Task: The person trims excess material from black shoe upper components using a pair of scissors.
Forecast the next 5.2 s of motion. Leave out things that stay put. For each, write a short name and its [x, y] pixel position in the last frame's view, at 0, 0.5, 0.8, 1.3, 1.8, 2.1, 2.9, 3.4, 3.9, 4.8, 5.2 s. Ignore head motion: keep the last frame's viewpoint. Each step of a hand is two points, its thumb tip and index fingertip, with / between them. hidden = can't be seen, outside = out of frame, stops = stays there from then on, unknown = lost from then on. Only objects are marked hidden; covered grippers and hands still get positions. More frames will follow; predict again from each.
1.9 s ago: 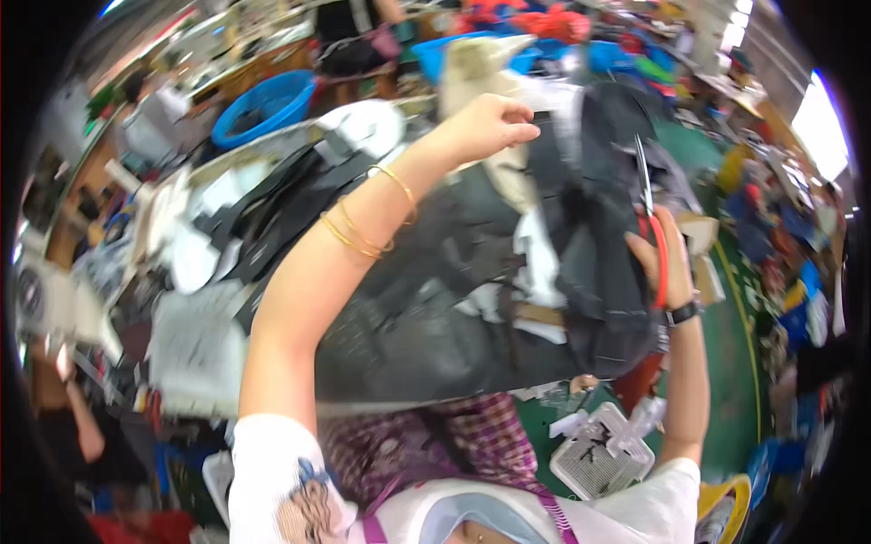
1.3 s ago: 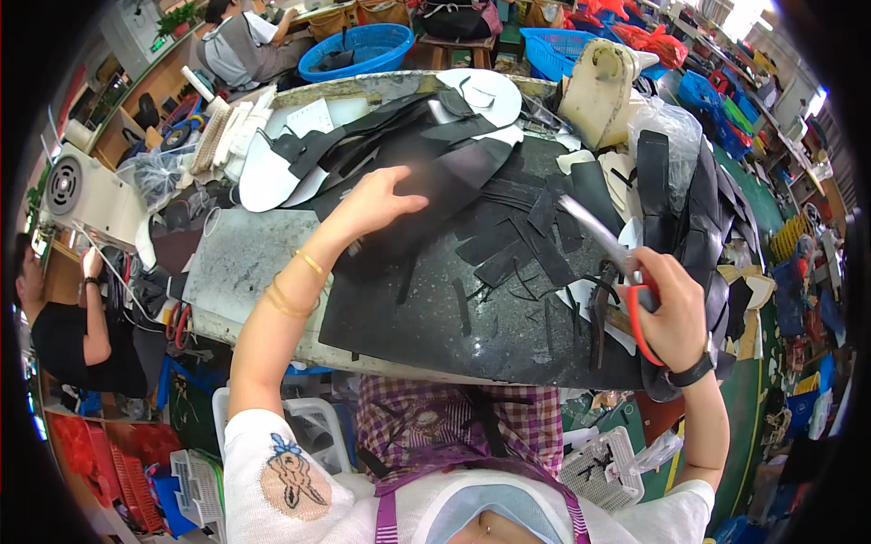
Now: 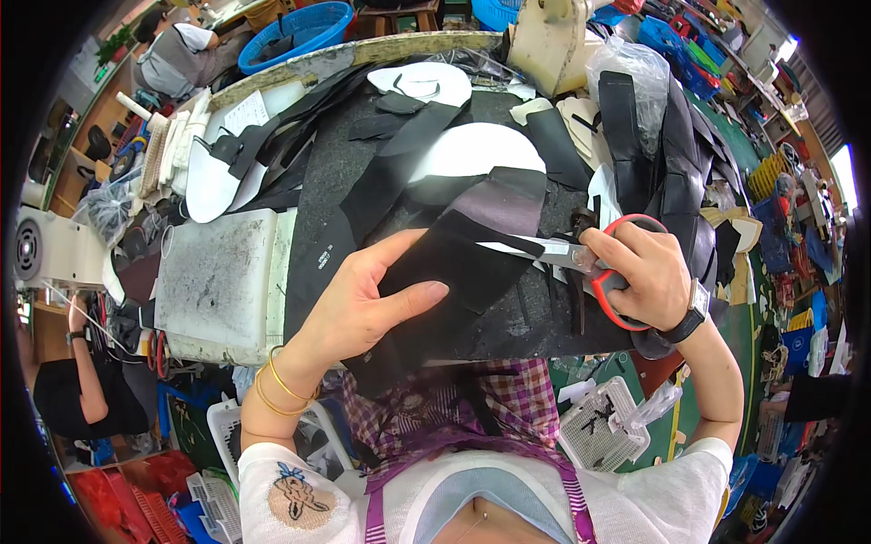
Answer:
red-handled scissors: [578, 256] [562, 254] [573, 223] [639, 325] [653, 298] [641, 298] [608, 258] [604, 238] [659, 255] [554, 316] [556, 315]
black shoe upper with white toe lining: [456, 258] [470, 266] [497, 254] [552, 232] [562, 224] [571, 232] [543, 225] [568, 221] [541, 279] [465, 229] [466, 220]
left hand: [442, 291]/[450, 244] [467, 290]/[479, 242] [499, 286]/[500, 228] [545, 295]/[532, 226] [564, 299]/[556, 241] [565, 308]/[565, 256] [545, 294]/[551, 259] [577, 351]/[586, 268] [533, 264]/[527, 185] [434, 220]/[431, 158] [438, 218]/[434, 159]
right hand: [608, 277]/[588, 240] [584, 275]/[557, 230] [544, 263]/[551, 224] [659, 347]/[665, 295] [675, 328]/[683, 273] [660, 317]/[658, 268] [635, 261]/[625, 232] [559, 276]/[572, 227] [610, 300]/[621, 233] [539, 331]/[527, 292] [543, 340]/[526, 291]

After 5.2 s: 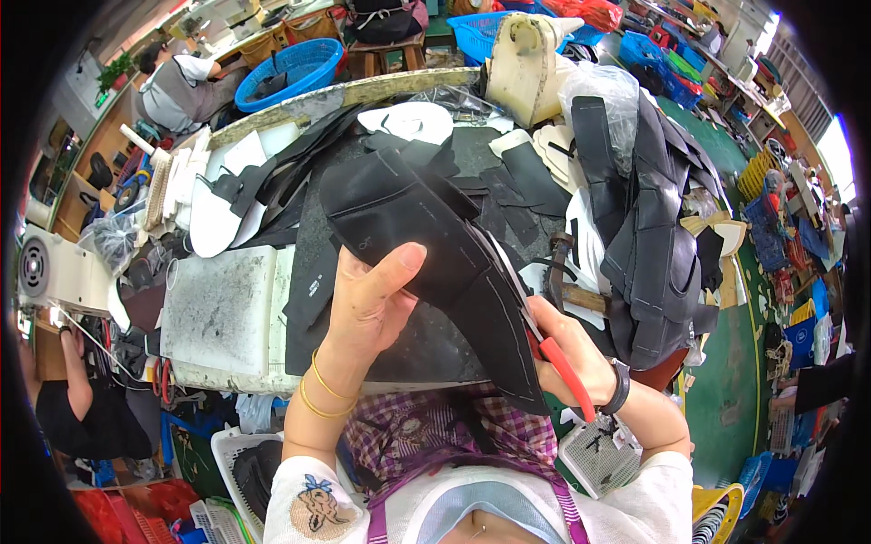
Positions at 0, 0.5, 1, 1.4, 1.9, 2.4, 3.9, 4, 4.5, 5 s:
red-handled scissors: [536, 333] [541, 326] [530, 310] [526, 305] [520, 300] [554, 279] [750, 228] [697, 224] [622, 236] [548, 266]
black shoe upper with white toe lining: [442, 252] [447, 249] [443, 249] [430, 233] [427, 229] [445, 233] [711, 182] [663, 190] [647, 198] [647, 198]
black shoe upper with white toe lining: [321, 265] [321, 265] [321, 265] [321, 265] [321, 265] [321, 265] [321, 265] [321, 265] [377, 204] [357, 289]
left hand: [417, 252]/[413, 200] [428, 257]/[424, 201] [452, 282]/[451, 228] [448, 276]/[443, 218] [438, 268]/[433, 207] [442, 263]/[430, 197] [687, 68]/[663, 26] [641, 118]/[612, 81] [369, 236]/[351, 217] [415, 297]/[426, 260]
right hand: [525, 357]/[507, 313] [535, 351]/[519, 323] [529, 337]/[516, 317] [523, 335]/[510, 308] [516, 331]/[504, 294] [534, 307]/[523, 280] [715, 238]/[732, 207] [676, 238]/[691, 212] [619, 254]/[629, 224] [574, 284]/[553, 247]

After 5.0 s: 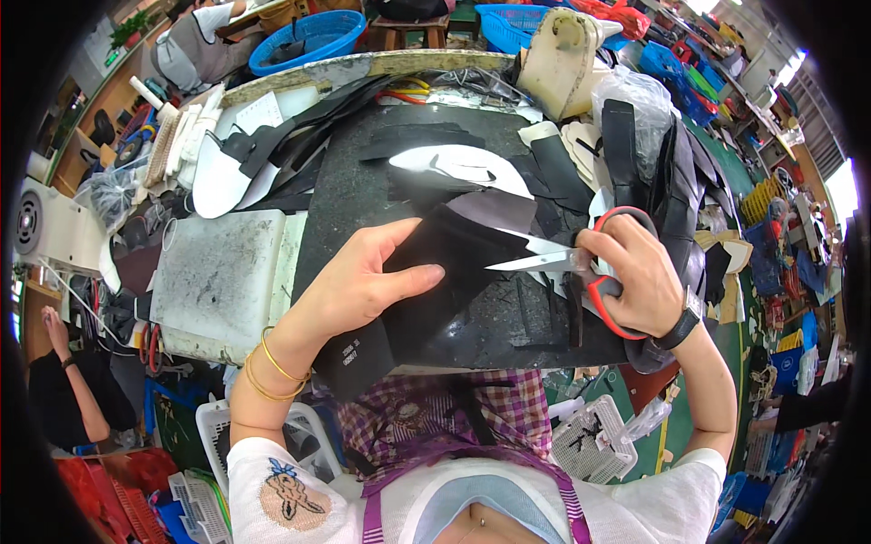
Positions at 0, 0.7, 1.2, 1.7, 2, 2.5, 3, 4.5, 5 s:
red-handled scissors: [577, 260] [572, 258] [559, 281] [605, 193] [629, 314] [639, 288] [622, 289] [614, 246] [562, 328]
black shoe upper with white toe lining: [442, 258] [508, 256] [526, 261] [532, 263] [542, 224] [572, 212] [568, 229] [606, 279] [721, 219]
left hand: [447, 277]/[458, 240] [489, 289]/[500, 258] [488, 284]/[502, 253] [502, 334]/[514, 294] [540, 291]/[540, 257] [562, 291]/[562, 262] [567, 303]/[569, 277] [443, 273]/[518, 321] [427, 227]/[398, 145]
right hand: [599, 281]/[585, 242] [595, 278]/[579, 239] [555, 303]/[558, 274] [561, 227]/[579, 188] [646, 331]/[645, 288] [656, 313]/[657, 260] [649, 307]/[640, 263] [580, 283]/[545, 257] [573, 379]/[524, 322]

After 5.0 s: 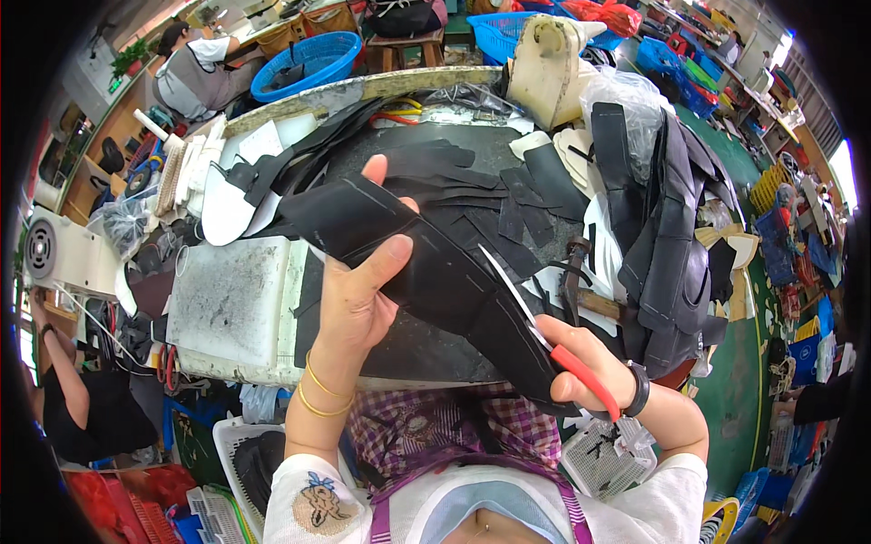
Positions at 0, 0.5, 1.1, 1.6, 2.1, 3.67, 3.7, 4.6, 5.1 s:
red-handled scissors: [544, 340] [542, 330] [532, 310] [528, 306] [519, 302] [492, 230] stops
black shoe upper with white toe lining: [435, 272] [427, 266] [435, 269] [419, 269] [419, 271] [711, 157] [706, 156] [677, 241] hidden
stack of black shoe uppers: [678, 245] [678, 245] [678, 245] [678, 245] [678, 245] [678, 245] [678, 245] [677, 259] [762, 140]
left hand: [406, 249]/[380, 172] [407, 241]/[374, 165] [438, 259]/[408, 177] [420, 251]/[392, 176] [420, 252]/[392, 182] outside [701, 12]/[692, 11] [694, 154]/[686, 172] unknown
right hand: [556, 390]/[514, 335] [519, 394]/[525, 325] [515, 397]/[511, 295] [509, 392]/[511, 301] [500, 390]/[503, 296] [706, 236]/[706, 216] [713, 227]/[712, 206] [708, 151]/[691, 150] unknown

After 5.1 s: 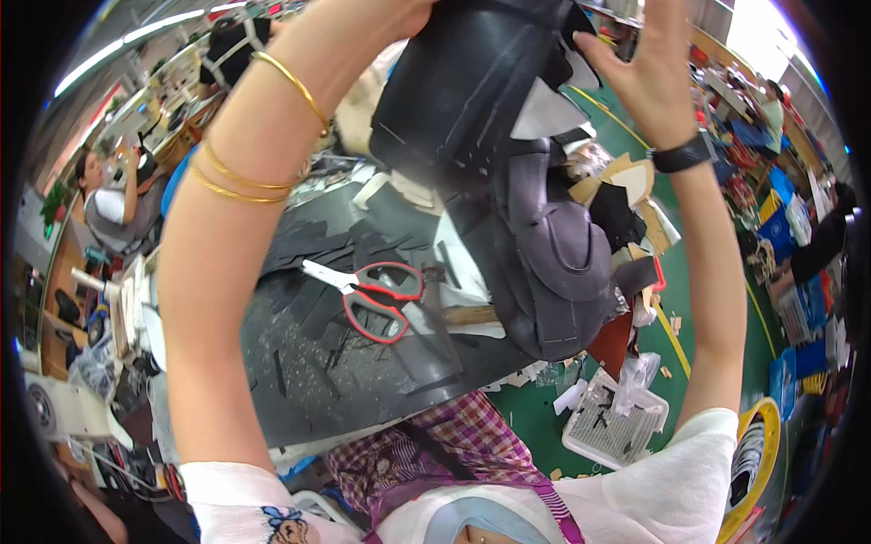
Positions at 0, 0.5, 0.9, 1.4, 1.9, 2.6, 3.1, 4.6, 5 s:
stack of black shoe uppers: [470, 82] [393, 133] [467, 388] [712, 450] [702, 213] [757, 272] [730, 244] [762, 286] [709, 230]
black shoe upper piece: hidden [190, 281] [239, 255] [218, 263] stops
black stitched shoe upper: [551, 245] [551, 245] [551, 245] [551, 245] [556, 213] [433, 139] hidden hidden hidden
black stitched shoe upper: hidden hidden hidden hidden hidden hidden [541, 240] [541, 240] [606, 240]
left hand: outside [220, 138]/[219, 113] [245, 239]/[233, 240] [297, 187]/[295, 182] [495, 140]/[500, 122] [412, 25]/[428, 23] [102, 166]/[99, 147] [510, 173]/[525, 123] [559, 155]/[582, 139]
right hand: [603, 33]/outside outside [654, 134]/outside unknown

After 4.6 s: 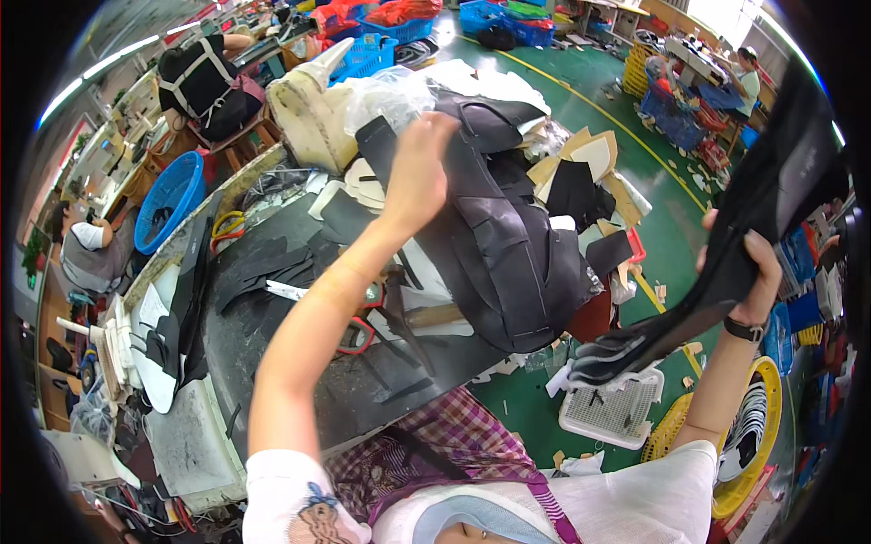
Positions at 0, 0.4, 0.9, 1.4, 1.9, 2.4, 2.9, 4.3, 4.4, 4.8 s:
stack of black shoe uppers: [735, 252] [670, 200] [689, 247] [681, 274] [683, 262] [647, 265] [689, 277] [233, 334] [260, 369] [292, 363]
black stitched shoe upper: [501, 252] [553, 231] hidden hidden hidden hidden hidden hidden hidden hidden
black stitched shoe upper: hidden hidden [491, 233] [492, 241] [477, 254] [466, 272] [116, 280] hidden hidden hidden
left hand: [447, 169]/[455, 114] [491, 145]/[513, 124] [702, 207]/[700, 142] [439, 154]/[428, 140] [398, 160]/[398, 165] [382, 201]/[384, 215] unknown
right hand: [748, 230]/[716, 201] [662, 206]/[656, 182] [710, 236]/[691, 191] [680, 287]/[670, 252] [687, 279]/[672, 239] [658, 273]/[636, 235] [708, 253]/[686, 213] [208, 288]/[230, 241] [219, 316]/[198, 308] [322, 349]/[308, 391]

